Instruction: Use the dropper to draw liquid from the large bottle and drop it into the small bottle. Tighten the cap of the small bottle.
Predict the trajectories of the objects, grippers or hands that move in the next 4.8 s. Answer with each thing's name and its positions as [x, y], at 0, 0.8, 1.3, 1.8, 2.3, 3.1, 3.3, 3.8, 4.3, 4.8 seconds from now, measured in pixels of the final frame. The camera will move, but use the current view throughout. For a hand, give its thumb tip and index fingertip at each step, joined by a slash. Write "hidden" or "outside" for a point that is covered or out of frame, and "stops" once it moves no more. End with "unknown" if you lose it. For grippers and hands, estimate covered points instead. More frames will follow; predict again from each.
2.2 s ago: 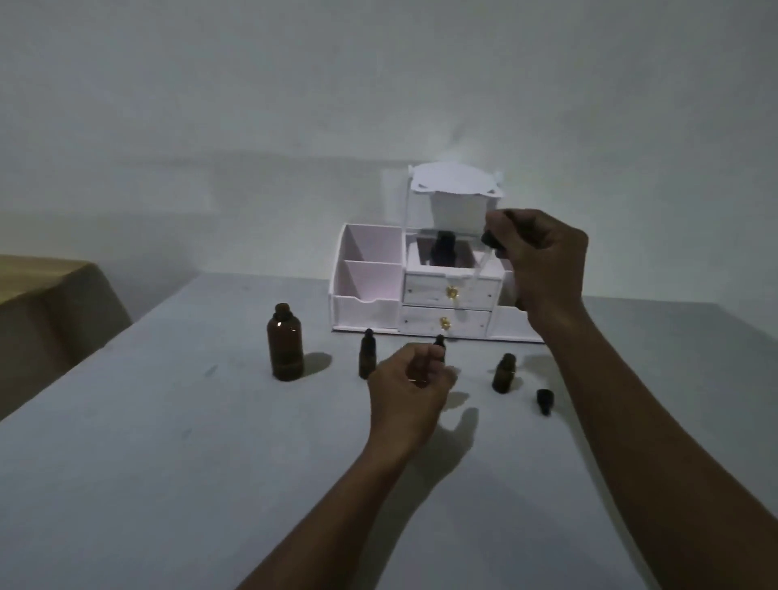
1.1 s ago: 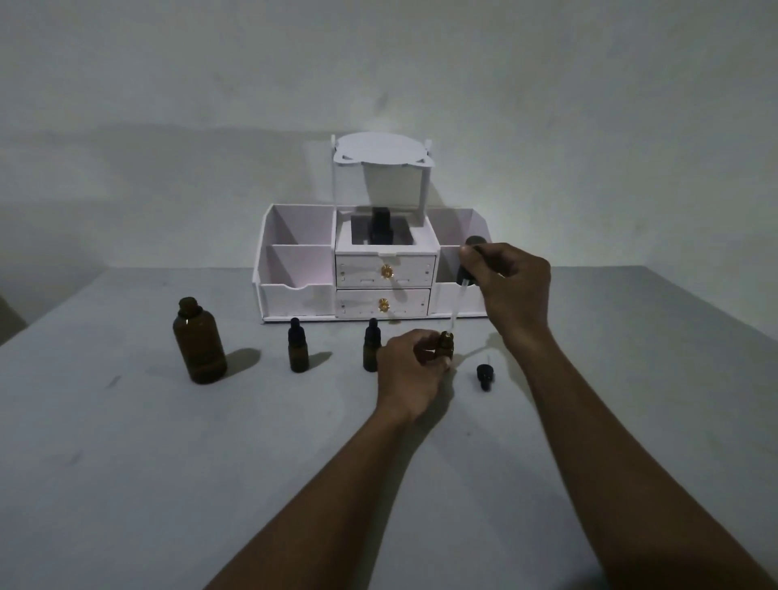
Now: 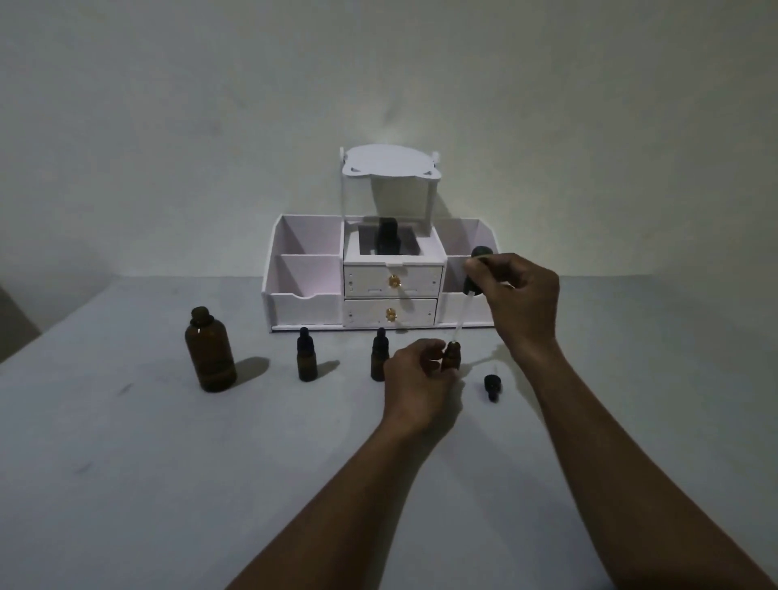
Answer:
large black dropper cap with glass pipette: [475, 276] [271, 260] [210, 251] [196, 315] [199, 309] stops
small black dropper cap: [492, 386] [492, 386] [492, 386] [492, 386] [492, 386] [493, 390] [495, 363] [469, 320] [463, 334] [462, 335]
left hand: [459, 373]/[443, 342] [214, 394]/[207, 381] [227, 358]/[194, 330] [227, 358]/[201, 334] [209, 358]/[165, 323] [470, 369]/[442, 337] [475, 367]/[442, 334] [468, 367]/[450, 340] [468, 367]/[465, 349] [470, 366]/[465, 346]
right hand: [472, 260]/[475, 257] [265, 240]/[269, 226] [199, 232]/[203, 221] [174, 298]/[183, 291] [247, 292]/[260, 266] [495, 392]/[475, 384] [492, 368]/[485, 360] [470, 315]/[473, 305] [453, 334]/[462, 325] [453, 335]/[462, 328]

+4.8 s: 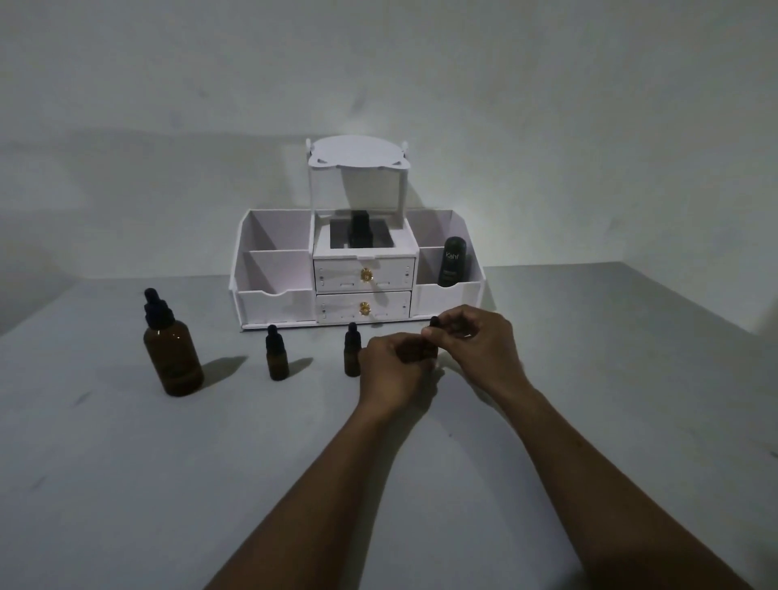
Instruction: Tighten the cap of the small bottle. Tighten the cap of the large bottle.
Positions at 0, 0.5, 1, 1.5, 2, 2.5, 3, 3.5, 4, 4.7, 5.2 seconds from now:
left hand: [442, 357]/[437, 338] [442, 357]/[438, 336] [439, 354]/[442, 340] [439, 355]/[439, 337] [442, 356]/[438, 338] [441, 354]/[437, 335] [440, 355]/[439, 337] [442, 355]/[437, 335] [439, 379]/[415, 336] [164, 367]/[122, 331] [192, 366]/[171, 335]
right hand: [425, 327]/[435, 319] [427, 326]/[430, 308] [421, 334]/[428, 317] [420, 328]/[429, 314] [426, 322]/[432, 307] [430, 330]/[428, 316] [423, 330]/[429, 321] [430, 331]/[431, 319] [433, 326]/[438, 304] [189, 310]/[187, 278] [150, 308]/[144, 283]

